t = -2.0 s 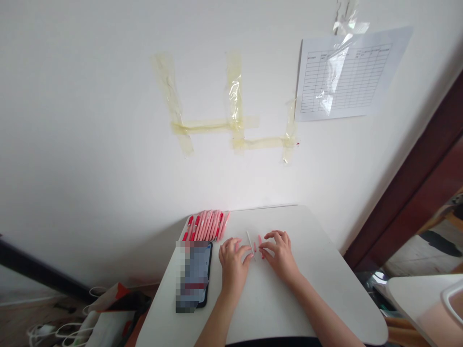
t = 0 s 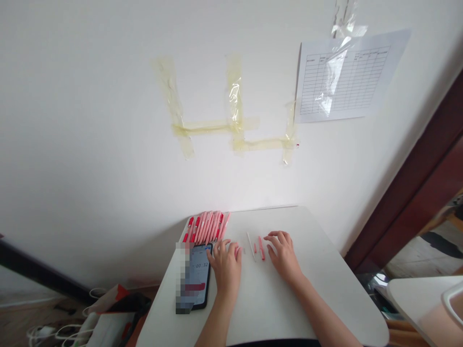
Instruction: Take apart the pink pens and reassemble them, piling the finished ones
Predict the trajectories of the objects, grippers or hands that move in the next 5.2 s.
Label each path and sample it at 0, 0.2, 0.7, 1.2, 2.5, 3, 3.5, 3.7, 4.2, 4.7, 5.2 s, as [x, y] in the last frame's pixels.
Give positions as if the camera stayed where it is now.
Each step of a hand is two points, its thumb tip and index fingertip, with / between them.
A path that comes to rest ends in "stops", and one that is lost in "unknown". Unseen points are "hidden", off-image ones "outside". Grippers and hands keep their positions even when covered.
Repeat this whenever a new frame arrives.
white pen refill: [251, 246] [251, 246] [251, 246] [251, 246] [248, 248] [246, 250] [253, 240] [258, 233] [261, 245] stops
left hand: [237, 249]/[238, 247] [226, 247]/[227, 243] [231, 248]/[233, 250] [235, 248]/[237, 246] [243, 252]/[245, 255] stops
right hand: [272, 245]/[264, 239] [281, 241]/[274, 231] [281, 241]/[276, 234] [278, 241]/[270, 234] [247, 237]/[245, 243] [246, 239]/[248, 243] [262, 227]/[256, 232] [269, 228]/[264, 230] [273, 240]/[269, 241] stops

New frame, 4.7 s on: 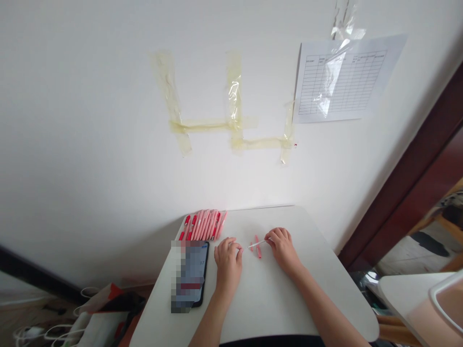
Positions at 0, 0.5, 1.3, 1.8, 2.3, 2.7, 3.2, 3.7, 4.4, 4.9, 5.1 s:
pink pen front barrel: hidden hidden hidden hidden [232, 249] [232, 247] [237, 244] [239, 245] [244, 246] [246, 249] [247, 250]
left hand: [238, 250]/[241, 250] [239, 251]/[242, 251] [239, 251]/[243, 252] [239, 250]/[240, 245] [232, 250]/[229, 248] [230, 251]/[230, 250] [233, 250]/[235, 246] [233, 249]/[236, 245] [237, 251]/[240, 247] [242, 252]/[245, 249] [243, 253]/[247, 251]
right hand: [270, 239]/[266, 240] [268, 240]/[264, 241] [264, 244]/[260, 246] [265, 243]/[261, 244] [269, 239]/[264, 239] [269, 239]/[264, 239] [269, 239]/[265, 238] [269, 240]/[263, 239] [265, 243]/[260, 243] [261, 246]/[256, 245] [261, 246]/[256, 246]

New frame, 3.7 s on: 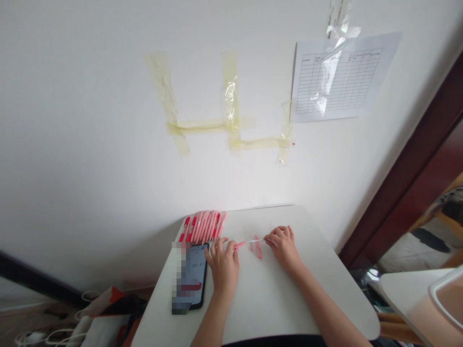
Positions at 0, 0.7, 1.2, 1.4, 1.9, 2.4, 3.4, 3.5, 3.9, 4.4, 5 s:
white pen refill: [255, 241] [254, 245] [254, 248] hidden hidden hidden [237, 237] stops
pink pen front barrel: [239, 246] [244, 247] [246, 249] [248, 250] [248, 251] [248, 249] [235, 249] [235, 249] hidden hidden hidden
left hand: [233, 250]/[236, 246] [237, 252]/[240, 247] [242, 253]/[245, 250] [243, 254]/[247, 251] [243, 254]/[247, 252] [244, 253]/[246, 252] [234, 250]/[232, 255] [234, 250]/[232, 254] [239, 252]/[239, 246] [249, 251]/[252, 247] [245, 251]/[248, 250]
right hand: [269, 240]/[264, 239] [265, 243]/[260, 243] [261, 246]/[256, 245] [261, 246]/[256, 246] [260, 247]/[256, 249] [261, 245]/[255, 240] [264, 243]/[260, 236] stops

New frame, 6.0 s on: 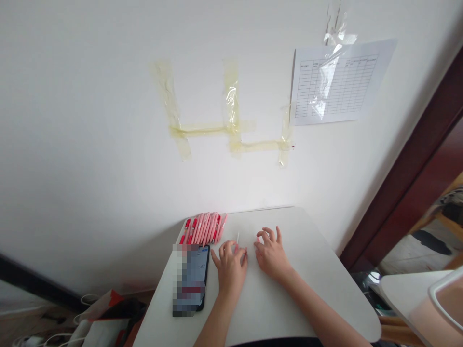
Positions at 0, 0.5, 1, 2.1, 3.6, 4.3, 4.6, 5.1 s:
right hand: [258, 250]/[255, 248] [259, 242]/[256, 240] [266, 240]/[261, 239] [262, 247]/[258, 246] [258, 250]/[254, 250] stops

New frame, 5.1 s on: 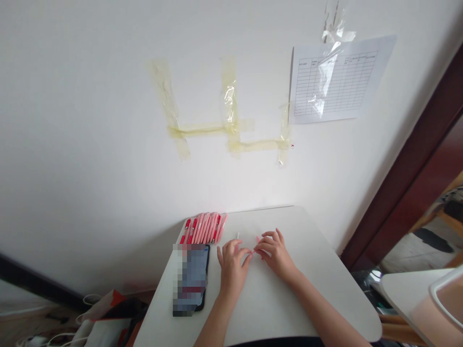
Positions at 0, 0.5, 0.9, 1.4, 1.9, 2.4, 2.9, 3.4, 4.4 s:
right hand: [259, 249]/[254, 251] [258, 250]/[254, 252] [257, 251]/[255, 249] [264, 244]/[258, 245] [266, 246]/[258, 249] [266, 241]/[262, 241] [266, 240]/[261, 240] [263, 243]/[259, 243] [260, 247]/[255, 247]

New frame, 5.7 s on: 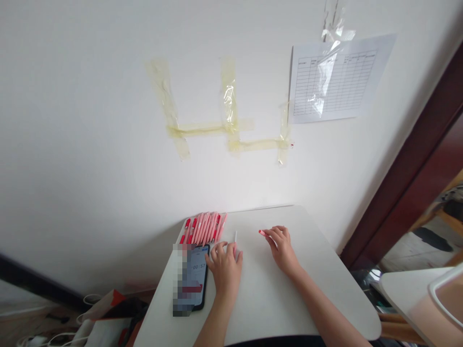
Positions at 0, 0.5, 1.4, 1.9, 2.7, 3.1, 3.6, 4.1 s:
white pen refill: [236, 236] [236, 237] [248, 239] [251, 241] hidden hidden hidden hidden
pink pen front barrel: [235, 251] [235, 249] [238, 246] [241, 247] [245, 249] stops
pink pen rear barrel with red clip: [265, 234] [265, 237] [263, 237] [264, 239] [256, 245] stops
left hand: [237, 254]/[235, 247] [234, 252]/[232, 249] [234, 251]/[236, 247] [235, 251]/[238, 247] [241, 253]/[244, 249] stops
right hand: [268, 237]/[262, 232] [265, 240]/[263, 237] [269, 239]/[263, 235] [270, 238]/[264, 235] [264, 243]/[258, 241] [264, 244]/[257, 241] [264, 244]/[258, 243] [264, 246]/[258, 245]

